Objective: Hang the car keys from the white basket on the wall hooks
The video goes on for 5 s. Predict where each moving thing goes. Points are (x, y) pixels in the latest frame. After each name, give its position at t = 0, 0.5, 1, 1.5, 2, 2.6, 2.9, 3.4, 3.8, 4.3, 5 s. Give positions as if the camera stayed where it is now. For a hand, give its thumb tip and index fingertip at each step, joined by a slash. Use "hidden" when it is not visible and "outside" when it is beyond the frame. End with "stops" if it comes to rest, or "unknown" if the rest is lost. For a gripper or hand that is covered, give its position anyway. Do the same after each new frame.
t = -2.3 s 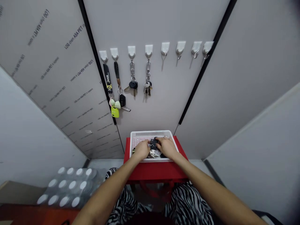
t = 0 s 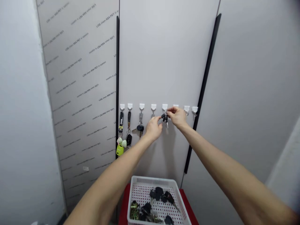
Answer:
black-headed keys on a ring: (157, 193) (157, 193) (157, 193) (157, 193) (157, 193) (158, 197) (158, 185) (173, 128) (175, 119) (174, 122) (174, 122)
left hand: (160, 125)/(162, 118) (163, 123)/(163, 116) (153, 160)/(154, 154) (150, 200)/(152, 193) (150, 201)/(152, 194) (149, 200)/(151, 193) (158, 193)/(156, 182) (171, 138)/(170, 130) (175, 127)/(174, 120) (162, 159)/(162, 152) (143, 212)/(150, 210)
right hand: (167, 112)/(166, 112) (167, 111)/(166, 111) (168, 150)/(165, 148) (169, 198)/(164, 195) (166, 198)/(164, 199) (160, 189)/(157, 191) (161, 180)/(159, 182) (174, 125)/(174, 125) (177, 114)/(177, 113) (177, 135)/(175, 133) (160, 212)/(157, 207)

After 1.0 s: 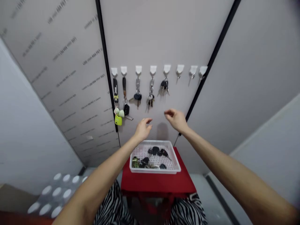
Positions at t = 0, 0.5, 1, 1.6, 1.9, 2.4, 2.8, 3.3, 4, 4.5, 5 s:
black-headed keys on a ring: (154, 151) (154, 151) (154, 151) (156, 155) (157, 146) (175, 93) (179, 84) (177, 89) stops
dark and silver keys on a large ring: (145, 161) (145, 161) (145, 161) (145, 161) (145, 161) (145, 161) (145, 161) (145, 161) (147, 164) (148, 163) (150, 157)
left hand: (151, 127)/(153, 122) (149, 157)/(151, 152) (149, 157)/(151, 153) (148, 157)/(149, 152) (156, 152)/(155, 145) (172, 104)/(172, 96) (177, 92)/(177, 84) (160, 126)/(161, 119) (143, 165)/(149, 163) (143, 165)/(146, 166) (149, 152)/(151, 152)
right hand: (167, 117)/(164, 116) (165, 155)/(161, 153) (162, 155)/(161, 156) (158, 149)/(155, 150) (159, 143)/(157, 144) (177, 89)/(177, 89) (182, 76)/(182, 76) (178, 102)/(177, 100) (157, 164)/(155, 161) (151, 165)/(149, 164) (152, 154)/(152, 159)

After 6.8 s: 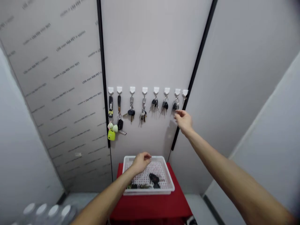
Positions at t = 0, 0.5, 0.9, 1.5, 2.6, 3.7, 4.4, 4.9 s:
black car keys with oval fob: (154, 179) (153, 178) (152, 179) (152, 175) (166, 143) (184, 104) (182, 106) (182, 106)
left hand: (149, 160)/(151, 158) (145, 184)/(148, 178) (145, 183)/(149, 179) (144, 180)/(148, 178) (157, 146)/(160, 145) (162, 137)/(162, 131) (144, 151)/(145, 145) (139, 120)/(126, 100)

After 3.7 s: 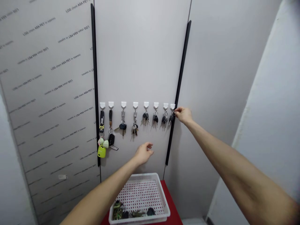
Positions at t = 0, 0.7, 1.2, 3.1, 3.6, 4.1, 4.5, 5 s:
neon green key fob with bow and black strap: (102, 140) (102, 140) (102, 140) (95, 129) (75, 139) (80, 137) (84, 135) (80, 133)
black car key with brown leather strap: (111, 135) (111, 135) (111, 135) (100, 121) (85, 130) (89, 128) (92, 126) (90, 124)
dark round-headed keys with metal clip: (123, 126) (123, 126) (123, 126) (118, 109) (125, 138) (133, 153) (136, 156) (139, 158)
left hand: (153, 152)/(153, 146) (136, 169)/(136, 162) (128, 136)/(115, 116) (98, 105)/(99, 105) (92, 113)/(93, 116) unknown
right hand: (176, 113)/(174, 112) (156, 161)/(152, 160) (140, 133)/(149, 113) (118, 108)/(119, 106) (126, 136)/(124, 134) (134, 150)/(133, 148) (136, 154)/(135, 153) (141, 155)/(140, 155)

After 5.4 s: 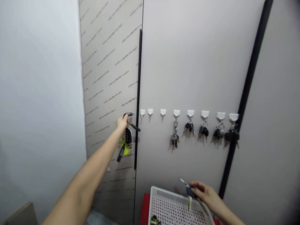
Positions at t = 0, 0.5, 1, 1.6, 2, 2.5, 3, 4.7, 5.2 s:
neon green key fob with bow and black strap: (124, 145) (158, 189) (163, 204) (171, 210) stops
black car key with brown leather strap: (129, 133) (160, 177) (194, 218) outside outside outside hidden hidden hidden
dark round-headed keys with metal clip: (190, 191) (191, 214) outside outside outside outside hidden hidden hidden
small key bunch with silver clip: (175, 137) (175, 137) (175, 137) (175, 137) (179, 136) (184, 142) (194, 224) hidden hidden
bunch of several black-headed keys: (189, 128) (189, 128) (189, 128) (189, 128) (190, 126) (190, 142) outside hidden hidden
black-headed keys on a ring: (204, 131) (204, 131) (204, 131) (204, 131) (204, 131) (204, 131) (204, 131) hidden (213, 129)
dark and silver keys on a large ring: (219, 133) (219, 133) (219, 133) (219, 133) (219, 133) (219, 133) (219, 133) (222, 119) (221, 135)
black car keys with oval fob: (232, 136) (232, 136) (232, 136) (232, 136) (232, 136) (232, 136) (232, 136) (227, 113) (225, 130)
left hand: (129, 114)/(130, 121) (159, 152)/(158, 161) (195, 220)/(188, 217) (180, 154)/(176, 145) (178, 133)/(177, 133) (183, 134)/(186, 135) (192, 219)/(195, 222) unknown
right hand: (191, 188)/(188, 186) (193, 216)/(188, 211) (200, 224)/(192, 219) (197, 155)/(193, 147) (191, 130)/(191, 127) (193, 147)/(189, 145) outside/(196, 224) (226, 111)/(224, 112) (221, 129)/(220, 128)

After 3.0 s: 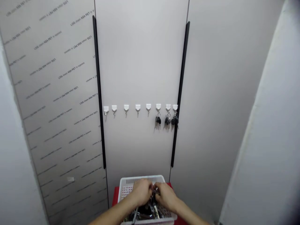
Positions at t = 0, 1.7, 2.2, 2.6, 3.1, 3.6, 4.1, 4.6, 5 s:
black-headed keys on a ring: (158, 121) hidden (162, 117) (161, 110) (164, 112) (163, 104) (148, 170) hidden hidden
dark and silver keys on a large ring: (167, 121) (168, 109) (167, 121) (167, 115) (169, 118) (166, 111) (154, 165) hidden hidden
black car keys with oval fob: (175, 121) (171, 104) (170, 117) (168, 110) (172, 111) (169, 103) (158, 178) (152, 185) hidden
right hand: (159, 195)/(154, 192) (169, 103)/(168, 103) (166, 117)/(166, 116) (164, 108)/(166, 108) (168, 113)/(171, 111) (165, 107)/(169, 104) (153, 171)/(152, 164) (155, 187)/(152, 182) (146, 148)/(144, 163)

